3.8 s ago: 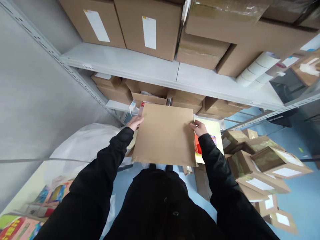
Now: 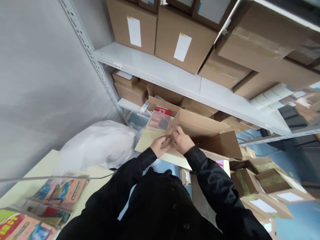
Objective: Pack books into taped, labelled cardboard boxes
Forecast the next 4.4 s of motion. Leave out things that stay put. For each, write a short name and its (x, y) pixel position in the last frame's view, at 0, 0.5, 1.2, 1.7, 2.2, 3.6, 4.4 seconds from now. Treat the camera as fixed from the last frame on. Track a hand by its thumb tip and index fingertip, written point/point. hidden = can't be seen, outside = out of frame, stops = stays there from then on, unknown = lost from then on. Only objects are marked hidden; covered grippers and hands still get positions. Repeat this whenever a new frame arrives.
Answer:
brown cardboard box: (202, 139) (199, 131) (198, 128) (205, 134) (208, 142) (206, 143) (194, 137)
red book in translucent bag: (161, 119) (160, 116) (161, 117) (142, 106) (199, 89) (197, 143) (197, 143)
left hand: (169, 145)/(169, 135) (156, 125)/(151, 121) (155, 122)/(153, 121) (136, 117)/(131, 114) (174, 105)/(167, 92) (177, 153)/(176, 127) (169, 135)/(169, 128)
right hand: (173, 142)/(171, 134) (171, 142)/(171, 137) (167, 142)/(169, 122) (166, 140)/(170, 121) (222, 131)/(233, 114) (238, 155)/(236, 144) unknown

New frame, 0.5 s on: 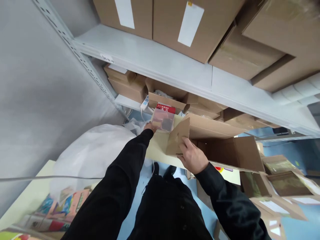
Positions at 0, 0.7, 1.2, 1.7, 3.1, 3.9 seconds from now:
brown cardboard box: (215, 145) (214, 144) (224, 152) (231, 167) (225, 162) (205, 149)
red book in translucent bag: (163, 118) (164, 118) (142, 112) (226, 103) (211, 158) (211, 158)
left hand: (159, 128)/(154, 124) (158, 125)/(156, 123) (136, 126)/(129, 123) (189, 131)/(177, 108) (187, 174)/(184, 139) (176, 147)/(176, 137)
right hand: (179, 156)/(179, 150) (174, 158)/(176, 134) (173, 156)/(177, 132) (252, 155)/(268, 131) (262, 173)/(257, 155) unknown

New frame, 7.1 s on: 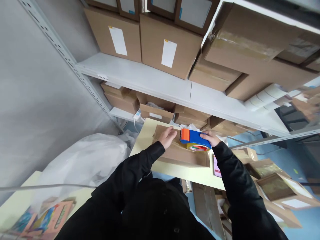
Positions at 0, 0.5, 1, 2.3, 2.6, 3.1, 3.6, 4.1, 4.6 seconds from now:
brown cardboard box: (181, 148) (181, 148) (178, 147) (185, 145) (189, 145) (189, 144) (188, 146) (188, 147) (179, 135)
blue and orange tape dispenser: (195, 139) (191, 139) (190, 142) (223, 152) (223, 152) (217, 152) (222, 154) (235, 160) (228, 159)
left hand: (176, 132)/(175, 129) (168, 132)/(165, 134) (151, 138)/(152, 137) (198, 166)/(191, 139) (214, 170)/(206, 143) (214, 175)/(207, 153) (216, 175)/(210, 152) (205, 171)/(210, 148) (193, 141)/(193, 125)
right hand: (199, 135)/(202, 141) (196, 137)/(201, 142) (192, 138)/(197, 143) (223, 150)/(226, 155) (225, 151)/(226, 157) (209, 147)/(212, 146) (216, 150)/(216, 146) (230, 156)/(236, 160) (228, 160)/(231, 165)

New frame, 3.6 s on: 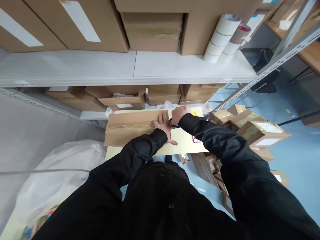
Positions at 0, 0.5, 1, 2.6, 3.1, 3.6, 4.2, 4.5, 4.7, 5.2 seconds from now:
brown cardboard box: (137, 128) (137, 128) (125, 119) (127, 120) (132, 129) (136, 130) (137, 126) (143, 127) (145, 128) (145, 128)
blue and orange tape dispenser: (174, 123) (190, 125) (185, 126) (170, 136) (170, 136) (170, 136) (178, 132) (178, 128) (183, 127) (183, 127)
left hand: (177, 145)/(173, 124) (168, 144)/(169, 120) (154, 119)/(149, 103) (120, 136)/(106, 128) (103, 126)/(101, 122) (119, 126)/(113, 118) (162, 127)/(164, 112) (164, 125)/(163, 114) (176, 117)/(173, 114) (181, 122)/(179, 122)
right hand: (172, 121)/(175, 116) (188, 122)/(197, 124) (188, 126)/(194, 130) (155, 123)/(159, 109) (160, 121)/(163, 120) (157, 127)/(161, 125) (171, 139)/(177, 137) (177, 135)/(178, 134) (186, 131)/(182, 132) (186, 131)/(182, 132)

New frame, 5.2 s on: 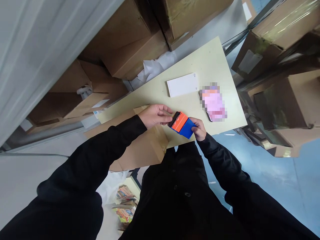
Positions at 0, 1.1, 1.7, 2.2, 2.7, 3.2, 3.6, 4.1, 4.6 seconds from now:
brown cardboard box: (131, 141) (136, 139) hidden hidden (126, 141) (127, 144) (127, 144) (126, 148) (128, 147)
blue and orange tape dispenser: (182, 125) (182, 151) (178, 155) (185, 167) (169, 139) (165, 129) (168, 148) (172, 144) (184, 160)
left hand: (174, 121)/(173, 114) (155, 121)/(162, 102) unknown
right hand: (190, 128)/(184, 126) (180, 138)/(181, 147) (176, 142)/(176, 147) (183, 151)/(180, 155) (173, 125)/(167, 129) (170, 111)/(164, 116) (173, 134)/(168, 138) (170, 127)/(167, 131) (184, 143)/(181, 146)

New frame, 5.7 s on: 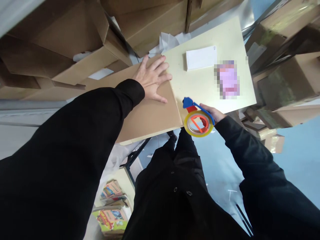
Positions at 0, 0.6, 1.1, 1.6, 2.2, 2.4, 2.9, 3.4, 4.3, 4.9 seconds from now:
brown cardboard box: (142, 103) (140, 98) (139, 98) (142, 111) (143, 110) (139, 108) (129, 103) (127, 102) (125, 112) (127, 114)
blue and orange tape dispenser: (198, 117) (193, 89) (188, 113) (178, 85) (198, 134) (191, 114) (197, 107) (197, 114) (197, 136) hidden
left hand: (167, 102)/(176, 78) (161, 94)/(168, 61) (167, 89)/(159, 59) (158, 86)/(153, 65) (154, 82)/(149, 67) (138, 73)/(126, 64) (160, 93)/(152, 76) (161, 93)/(152, 76) (139, 112)/(129, 90) (112, 124)/(92, 103)
right hand: (201, 105)/(194, 111) (196, 74)/(191, 78) (192, 100)/(186, 106) (174, 69)/(174, 76) (198, 123)/(191, 118) (195, 103)/(185, 104) (194, 91)/(189, 98) unknown

